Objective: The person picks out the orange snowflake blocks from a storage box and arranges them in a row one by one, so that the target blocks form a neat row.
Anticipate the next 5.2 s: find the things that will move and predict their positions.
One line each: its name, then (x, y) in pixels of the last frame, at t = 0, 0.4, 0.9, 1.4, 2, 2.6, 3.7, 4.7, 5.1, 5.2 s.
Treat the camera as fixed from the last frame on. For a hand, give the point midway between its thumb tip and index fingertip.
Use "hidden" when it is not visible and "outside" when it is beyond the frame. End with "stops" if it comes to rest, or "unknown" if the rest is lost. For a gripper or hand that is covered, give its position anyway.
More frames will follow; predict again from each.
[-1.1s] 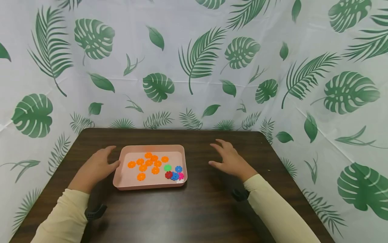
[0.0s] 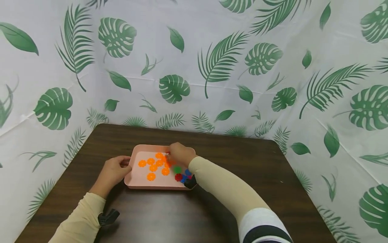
orange snowflake block: (164, 159) (164, 157) (164, 157) (172, 154) (215, 160) (224, 168) hidden hidden (223, 167) (223, 167)
orange snowflake block: (175, 161) (175, 161) (175, 161) (175, 161) (175, 161) (175, 161) (173, 159) (192, 149) (229, 160) (232, 165)
right hand: (169, 159) (169, 161) (168, 159) (174, 153) (218, 158) (229, 164) (173, 159) (195, 147) (231, 158) (235, 162)

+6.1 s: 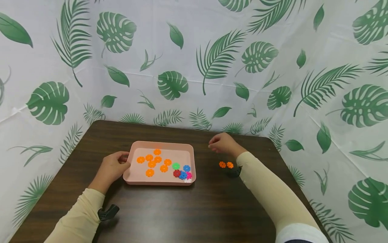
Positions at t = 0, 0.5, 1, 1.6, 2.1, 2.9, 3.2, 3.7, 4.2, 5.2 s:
orange snowflake block: (167, 162) (167, 162) (166, 161) (176, 153) (230, 153) (237, 167) stops
orange snowflake block: (164, 168) (164, 168) (164, 168) (164, 168) (164, 168) (164, 168) (164, 168) (164, 168) (163, 170) (211, 150)
right hand: (211, 147) (170, 159) (169, 164) (179, 152) (233, 152) (243, 165) (235, 154) (182, 153) (165, 171) (214, 150)

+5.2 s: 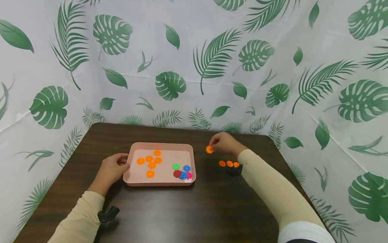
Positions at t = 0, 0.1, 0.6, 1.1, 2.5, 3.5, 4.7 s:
orange snowflake block: (210, 149) (224, 150) (246, 167) (244, 166) stops
orange snowflake block: (158, 161) (158, 161) (158, 161) (158, 161) (156, 160) (157, 159) (252, 165)
right hand: (213, 149) (227, 149) (249, 166) (248, 165) (159, 160) (160, 157) (256, 164)

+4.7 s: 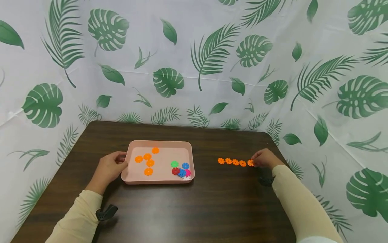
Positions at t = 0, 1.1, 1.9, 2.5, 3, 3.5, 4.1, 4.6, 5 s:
orange snowflake block: (150, 163) (150, 163) (149, 163) (159, 155) (230, 143) (258, 163) (256, 165) stops
right hand: (255, 162) (193, 142) (152, 162) (164, 153) (233, 142) (263, 163) (261, 158) (195, 142) (156, 149)

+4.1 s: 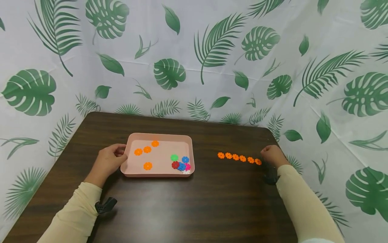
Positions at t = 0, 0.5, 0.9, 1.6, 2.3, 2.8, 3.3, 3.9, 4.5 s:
orange snowflake block: (147, 150) (147, 150) (147, 150) (145, 150) (158, 144) (211, 146) (224, 162) stops
right hand: (262, 155) (197, 137) (156, 143) (148, 150) (162, 142) (214, 144) (227, 160) (223, 151) (157, 145)

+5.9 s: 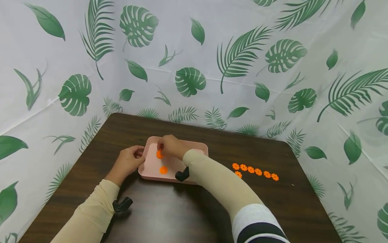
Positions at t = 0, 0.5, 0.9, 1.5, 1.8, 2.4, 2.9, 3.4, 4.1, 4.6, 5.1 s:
orange snowflake block: (159, 155) (213, 148) (246, 168) (247, 176) stops
orange snowflake block: (171, 148) (171, 148) (171, 148) (171, 148) (171, 148) (171, 148) (168, 146) (169, 149) (214, 150) (259, 176) (256, 178)
right hand: (163, 151) (216, 147) (249, 166) (252, 174) (248, 161) (186, 146) (172, 148) (171, 150) (216, 149) (263, 174) (260, 176)

